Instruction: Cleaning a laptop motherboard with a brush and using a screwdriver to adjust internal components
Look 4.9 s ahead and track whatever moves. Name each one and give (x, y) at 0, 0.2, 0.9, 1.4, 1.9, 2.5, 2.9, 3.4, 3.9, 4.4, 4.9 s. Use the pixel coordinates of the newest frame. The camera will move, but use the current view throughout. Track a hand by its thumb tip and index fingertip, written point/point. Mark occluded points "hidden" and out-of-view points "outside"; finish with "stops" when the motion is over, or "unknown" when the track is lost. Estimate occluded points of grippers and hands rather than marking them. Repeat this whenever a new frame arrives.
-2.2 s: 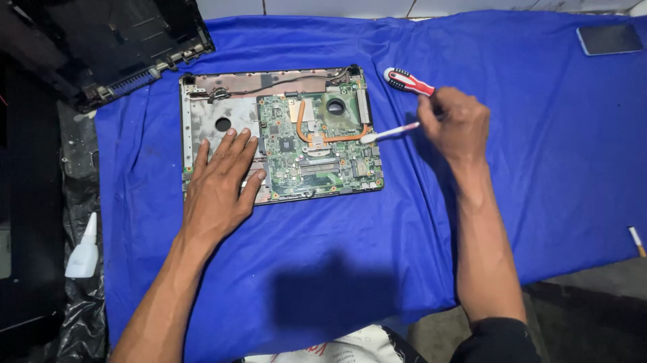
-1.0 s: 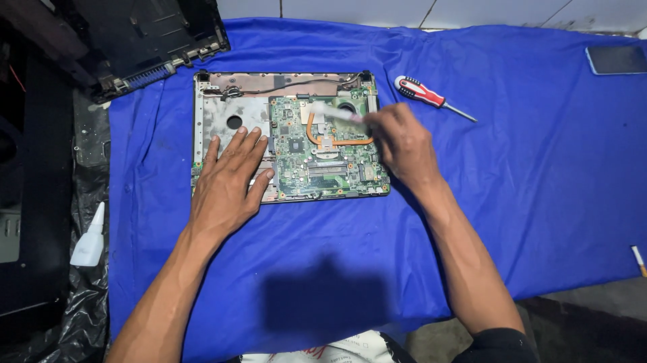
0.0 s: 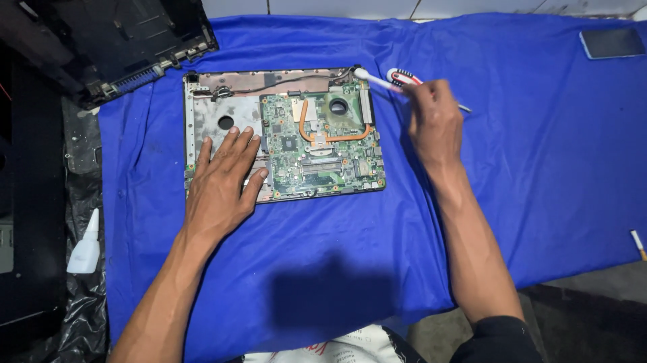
white and pink toothbrush: (396, 89) (385, 92) (407, 131) (400, 136) (400, 142) (408, 147) (409, 143) (406, 148) (400, 154) (388, 130) (342, 139)
left hand: (267, 172)/(260, 139) (267, 172)/(260, 139) (268, 172)/(261, 139) (268, 173)/(261, 139) (269, 172)/(261, 139) (269, 170)/(262, 138) (267, 171)/(260, 138) (268, 170)/(261, 138) (267, 171)/(260, 138) (267, 171)/(260, 138) (272, 189)/(277, 166)
right hand: (415, 98)/(405, 92) (401, 99)/(388, 94) (428, 104)/(426, 93) (415, 113)/(418, 86) (414, 115)/(410, 91) (409, 119)/(411, 114) (411, 118)/(436, 124) (407, 125)/(441, 129) (402, 118)/(429, 130) (414, 98)/(428, 121) (381, 130)/(379, 121)

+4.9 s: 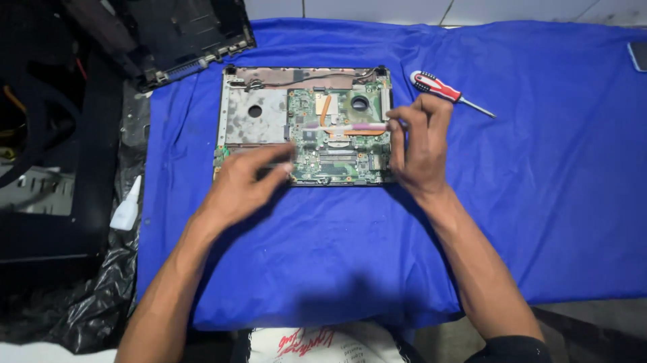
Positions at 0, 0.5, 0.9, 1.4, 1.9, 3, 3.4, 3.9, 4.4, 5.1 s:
white and pink toothbrush: (356, 127) (317, 165) (197, 172) (193, 173) (179, 177) (191, 100) (206, 83) (240, 88) (263, 88) (323, 69)
left hand: (288, 169)/(296, 149) (326, 177)/(331, 170) (182, 186)/(194, 159) (189, 189)/(195, 166) (175, 188)/(171, 185) (186, 105)/(178, 104) (199, 86)/(192, 86) (225, 90)/(223, 92) (254, 90)/(248, 91) (306, 68)/(309, 70)
right hand: (393, 120)/(393, 111) (324, 186)/(343, 172) (412, 113)/(444, 82) (385, 124)/(412, 86) (385, 124)/(409, 83) (385, 125)/(407, 89) stops

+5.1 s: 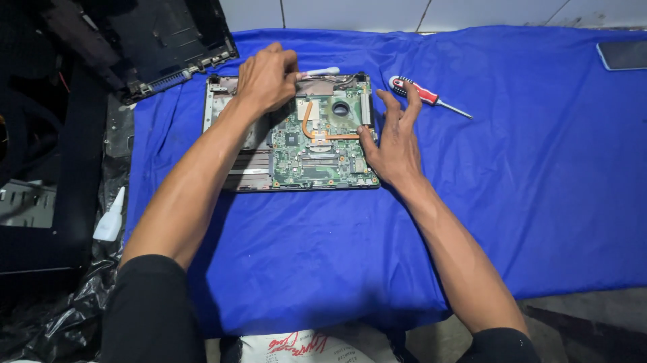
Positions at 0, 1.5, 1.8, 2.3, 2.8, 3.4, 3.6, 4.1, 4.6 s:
white and pink toothbrush: (302, 75) (301, 110) (291, 111) (265, 132) (252, 145) (243, 101) (260, 110) (254, 120) (251, 142)
left hand: (286, 75)/(289, 76) (292, 117)/(287, 114) (289, 115)/(283, 113) (254, 141)/(247, 136) (240, 154)/(237, 149) (237, 104)/(225, 102) (250, 113)/(245, 108) (248, 125)/(241, 124) (239, 147)/(236, 143)

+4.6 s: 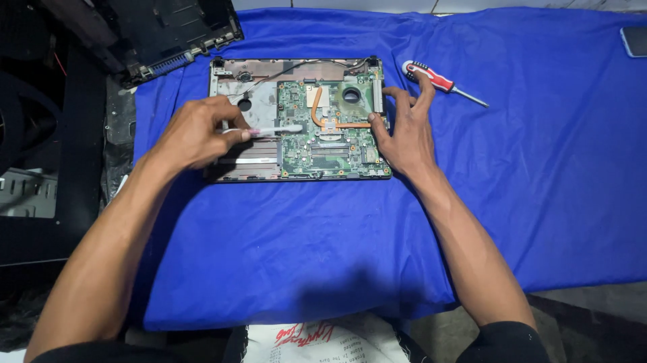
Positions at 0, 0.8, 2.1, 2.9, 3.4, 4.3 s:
white and pink toothbrush: (260, 131) (257, 153) (256, 149) (269, 137) (262, 137) (297, 139)
left hand: (248, 137)/(244, 132) (246, 160)/(240, 157) (245, 154)/(241, 150) (260, 142)/(249, 143) (253, 143)/(243, 142) (293, 143)/(282, 138)

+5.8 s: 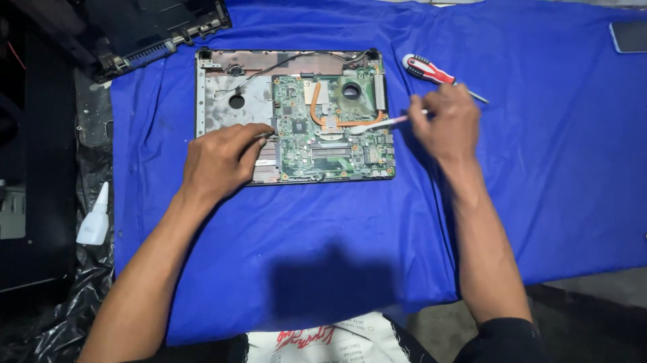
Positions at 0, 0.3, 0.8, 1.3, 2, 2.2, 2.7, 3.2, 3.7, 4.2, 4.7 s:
white and pink toothbrush: (394, 121) (404, 125) (423, 119) (410, 117) (401, 112) (401, 106) (410, 110) (410, 111) (404, 114) (409, 124) (394, 135)
right hand: (412, 98)/(425, 114) (425, 100)/(438, 116) (447, 96)/(459, 111) (434, 92)/(444, 108) (425, 88)/(435, 111) (423, 84)/(435, 107) (436, 86)/(447, 106) (435, 85)/(444, 106) (426, 91)/(438, 112) (430, 98)/(444, 115) (407, 110)/(422, 123)

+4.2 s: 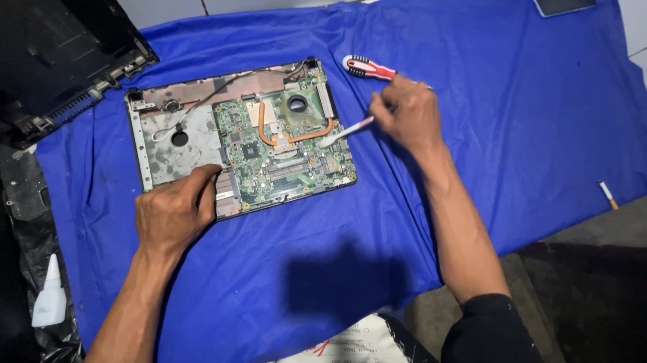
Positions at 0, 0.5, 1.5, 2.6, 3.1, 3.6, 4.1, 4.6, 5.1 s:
white and pink toothbrush: (360, 125) (347, 139) (365, 139) (381, 103) (373, 73) (360, 86) stops
left hand: (204, 174)/(217, 176) (203, 174)/(217, 176) (203, 176)/(214, 170) (201, 182)/(208, 181) (207, 180)/(213, 173) (207, 179)/(214, 173) (202, 176)/(204, 166) stops
right hand: (374, 96)/(391, 111) (354, 112)/(372, 123) (363, 105)/(368, 80) (393, 75)/(397, 81) (388, 79)/(383, 70) (376, 95)/(364, 86) (374, 98)/(366, 86) stops

